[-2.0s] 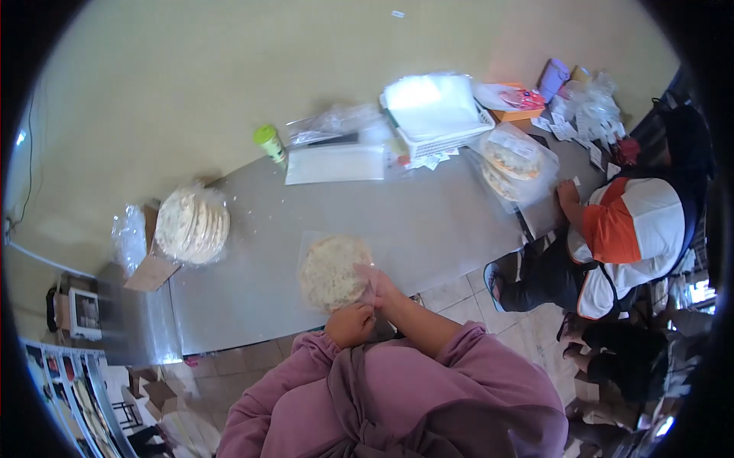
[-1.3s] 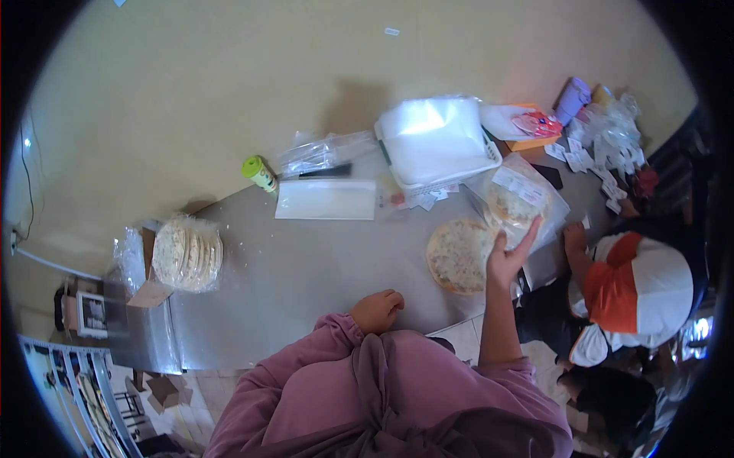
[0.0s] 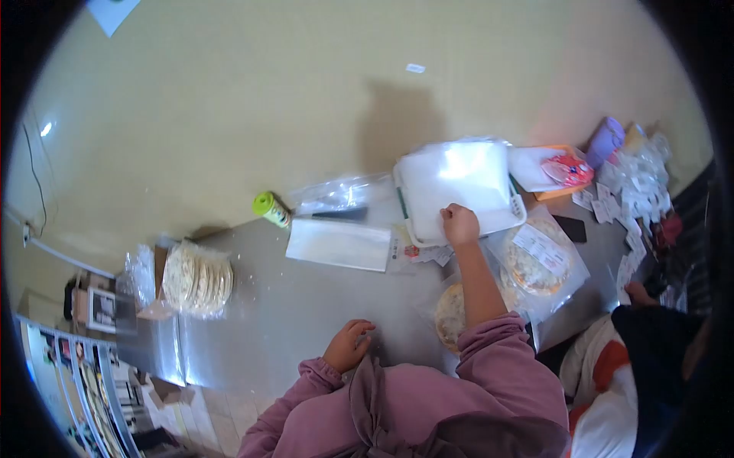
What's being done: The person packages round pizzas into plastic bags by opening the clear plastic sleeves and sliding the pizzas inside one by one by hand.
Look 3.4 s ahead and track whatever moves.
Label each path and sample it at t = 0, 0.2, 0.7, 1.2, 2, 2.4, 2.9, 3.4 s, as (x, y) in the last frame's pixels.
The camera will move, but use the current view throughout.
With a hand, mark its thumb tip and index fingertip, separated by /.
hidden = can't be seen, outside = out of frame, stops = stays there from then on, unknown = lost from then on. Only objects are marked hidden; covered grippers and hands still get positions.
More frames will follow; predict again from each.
clear plastic bag: (459, 189) (448, 215) (367, 395) (340, 407) (280, 442) (297, 423) (335, 367) (309, 344)
left hand: (368, 338)/(372, 327) (360, 339)/(364, 324) (323, 360)/(335, 350) (287, 396)/(280, 391) (293, 456)/(276, 443) (283, 427)/(274, 425) (301, 382)/(313, 366) (277, 364)/(283, 343)
right hand: (445, 212)/(448, 216) (426, 239)/(430, 241) (368, 406)/(373, 404) (435, 388)/(435, 375) (285, 437)/(287, 432) (329, 409)/(324, 402) (358, 373)/(344, 344) (349, 337)/(343, 317)

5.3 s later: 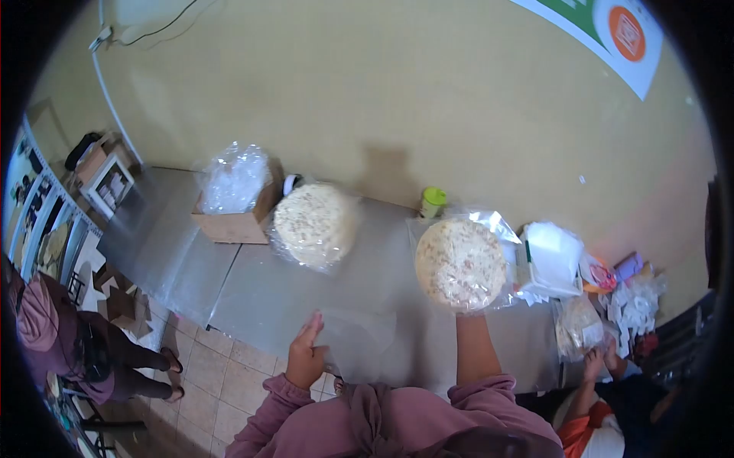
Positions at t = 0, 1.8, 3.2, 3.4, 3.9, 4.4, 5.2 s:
clear plastic bag: (361, 341) (465, 320) (495, 339) (517, 340) (535, 335) stops
round film-wrapped pizza: hidden (484, 341) (492, 334) (517, 334) (533, 328) stops
clear plastic bag: hidden hidden hidden hidden (578, 262) (558, 254) (559, 315)
left hand: (318, 347)/(321, 313) (455, 348)/(450, 345) (461, 397)/(461, 393) (475, 390)/(475, 386) (508, 364)/(506, 361) (500, 346)/(498, 342) (527, 307)/(526, 309)

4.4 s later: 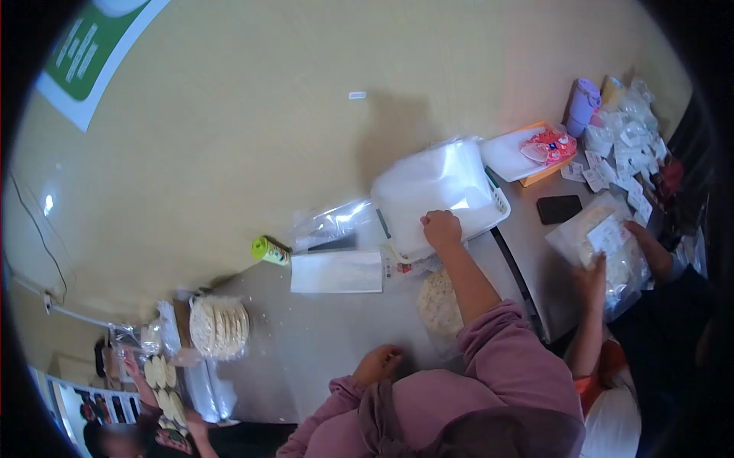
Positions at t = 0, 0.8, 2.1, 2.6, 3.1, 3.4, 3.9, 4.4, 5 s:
clear plastic bag: (434, 192) (352, 366) (237, 437) (217, 413) (223, 414) (227, 415) (225, 423) (233, 416) (293, 360)
round film-wrapped pizza: hidden (208, 327) (208, 327) (208, 327) (205, 327) (204, 325) (202, 323) (286, 346) (370, 397)
left hand: (399, 358)/(401, 350) (303, 370)/(310, 367) (250, 435)/(240, 426) (250, 435)/(239, 417) (241, 438)/(224, 419) (246, 441)/(229, 422) (248, 442)/(229, 423) (243, 426)/(228, 403) (279, 345)/(271, 320)
right hand: (422, 218)/(431, 223) (407, 332)/(393, 335) (246, 412)/(234, 404) (230, 397)/(217, 388) (212, 330)/(215, 328) (201, 323)/(205, 319) (199, 315)/(200, 310) (287, 318)/(267, 315) (389, 375)/(366, 367)

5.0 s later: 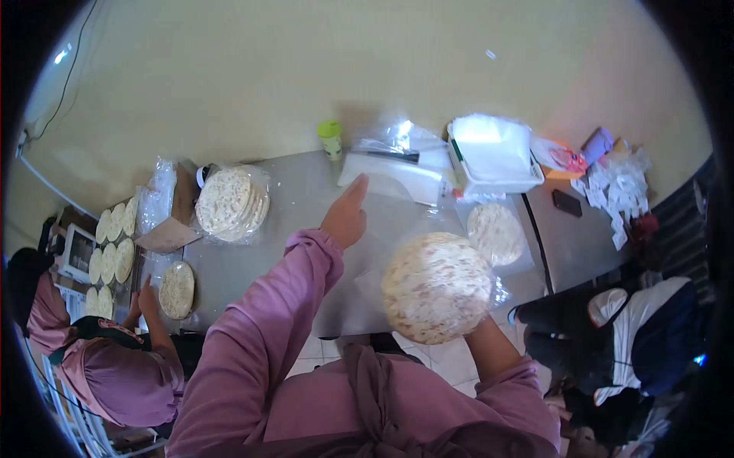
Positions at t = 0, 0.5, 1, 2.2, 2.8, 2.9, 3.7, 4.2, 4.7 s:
clear plastic bag: (390, 218) (379, 229) (401, 259) (494, 237) (502, 238) stops
round film-wrapped pizza: (437, 287) (420, 276) (405, 265) (488, 235) (497, 231) stops
clear plastic bag: hidden hidden hidden hidden (509, 144) (509, 144) (474, 188) (452, 259) (374, 318)
left hand: (355, 209)/(365, 176) (349, 258)/(378, 238) (358, 276)/(354, 273) (472, 298)/(468, 294) (485, 252)/(475, 227) (485, 252)/(476, 228) (462, 205)/(433, 165) (397, 248)/(397, 250) (333, 342)/(336, 340)

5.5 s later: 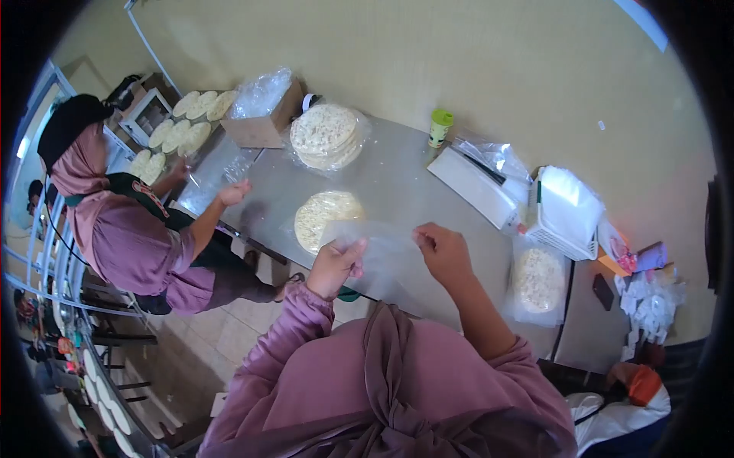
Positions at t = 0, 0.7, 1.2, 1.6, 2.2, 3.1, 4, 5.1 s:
clear plastic bag: (378, 261) (335, 236) (320, 241) (313, 275) (314, 279) (447, 188) (440, 231) (433, 275)
round film-wrapped pizza: (323, 129) (323, 129) (323, 129) (324, 132) (321, 127) (490, 275) hidden (434, 273)
left hand: (364, 242)/(362, 249) (317, 243)/(313, 241) (280, 292)/(288, 258) (279, 323)/(281, 283) (282, 325)/(276, 286) (398, 196)/(420, 163) (419, 262)/(444, 255) (431, 333)/(432, 330)
right hand: (418, 240)/(417, 235) (357, 220)/(360, 216) (352, 211)/(345, 205) (346, 137)/(350, 138) (327, 118)/(334, 115) (519, 266)/(503, 246) unknown

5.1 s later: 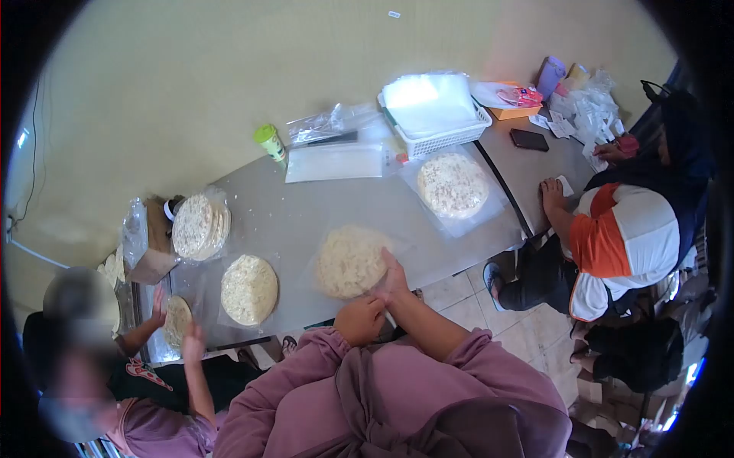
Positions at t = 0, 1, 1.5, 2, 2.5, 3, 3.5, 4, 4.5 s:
clear plastic bag: (353, 263) (461, 187) stops
round film-wrapped pizza: (352, 261) (459, 179) stops
clear plastic bag: hidden (445, 88) (440, 100) (442, 171) (453, 259) (410, 276) (403, 256) (395, 237) (404, 170)
left hand: (382, 315)/(381, 311) (455, 235)/(446, 235) (422, 221)/(416, 220) (419, 208)/(405, 160) (385, 262)/(391, 248) (314, 257)/(315, 243) unknown
right hand: (384, 248)/(363, 246) (482, 123)/(482, 120) (430, 126)/(430, 130) (445, 202)/(445, 202) (472, 268)/(469, 271) (477, 290)/(467, 293) unknown

